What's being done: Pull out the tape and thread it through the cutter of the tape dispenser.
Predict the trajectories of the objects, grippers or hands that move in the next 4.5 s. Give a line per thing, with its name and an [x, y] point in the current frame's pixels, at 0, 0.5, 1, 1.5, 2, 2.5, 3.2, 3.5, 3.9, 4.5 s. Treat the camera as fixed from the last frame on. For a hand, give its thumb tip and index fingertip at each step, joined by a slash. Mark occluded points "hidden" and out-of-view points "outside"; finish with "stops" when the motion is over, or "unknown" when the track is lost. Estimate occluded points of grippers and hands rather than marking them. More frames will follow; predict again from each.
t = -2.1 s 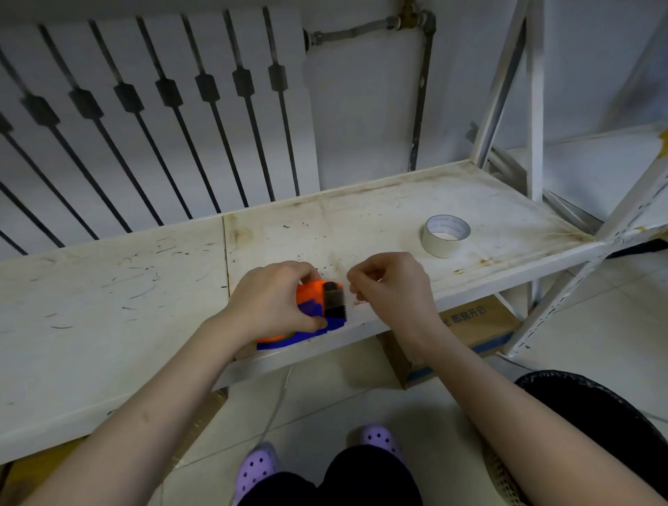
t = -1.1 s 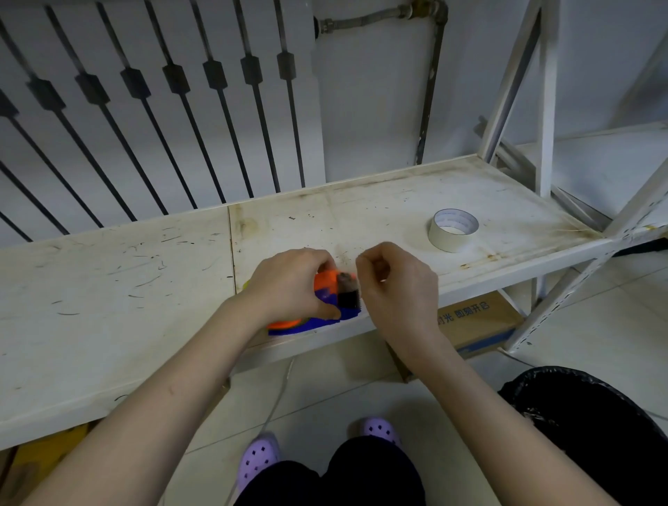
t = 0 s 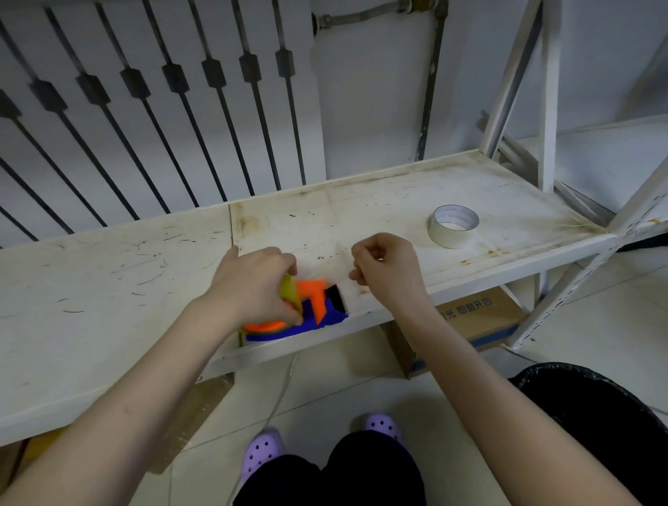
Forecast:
left hand: [306, 316]/[297, 269] [296, 307]/[293, 243] [298, 306]/[301, 256] [310, 299]/[325, 285] [316, 303]/[322, 293] [321, 301]/[328, 288] [326, 280]/[323, 238] [328, 295]/[310, 271] [336, 302]/[312, 272] [331, 305]/[322, 277]
right hand: [362, 248]/[355, 255] [329, 225]/[318, 233] [365, 245]/[363, 262] [347, 293]/[353, 295] [347, 282]/[353, 286] [352, 275]/[357, 277] [335, 256]/[340, 254] [332, 256]/[340, 252] [318, 261]/[341, 251] [331, 269]/[354, 254]

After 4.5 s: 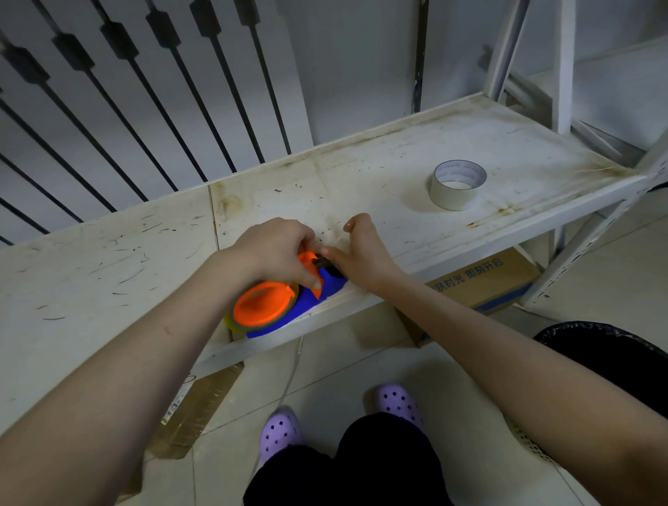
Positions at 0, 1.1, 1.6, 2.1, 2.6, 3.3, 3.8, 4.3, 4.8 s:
blue and orange tape dispenser with yellowish tape roll: [284, 295] [294, 295] [293, 289] [298, 283] [280, 278] [254, 270] [258, 269] [290, 256] [315, 241]
left hand: [324, 289]/[312, 257] [321, 302]/[320, 270] [340, 316]/[328, 282] [322, 308]/[326, 262] [304, 293]/[310, 241] [249, 259]/[249, 215] [228, 214]/[237, 216] [227, 225]/[227, 239] [244, 249]/[252, 245]
right hand: [321, 248]/[346, 228] [350, 283]/[381, 275] [385, 289]/[372, 296] [363, 282]/[355, 287] [326, 260]/[320, 264] [293, 252]/[301, 255] [286, 282]/[289, 252] [311, 254]/[316, 252] [332, 231]/[343, 235]

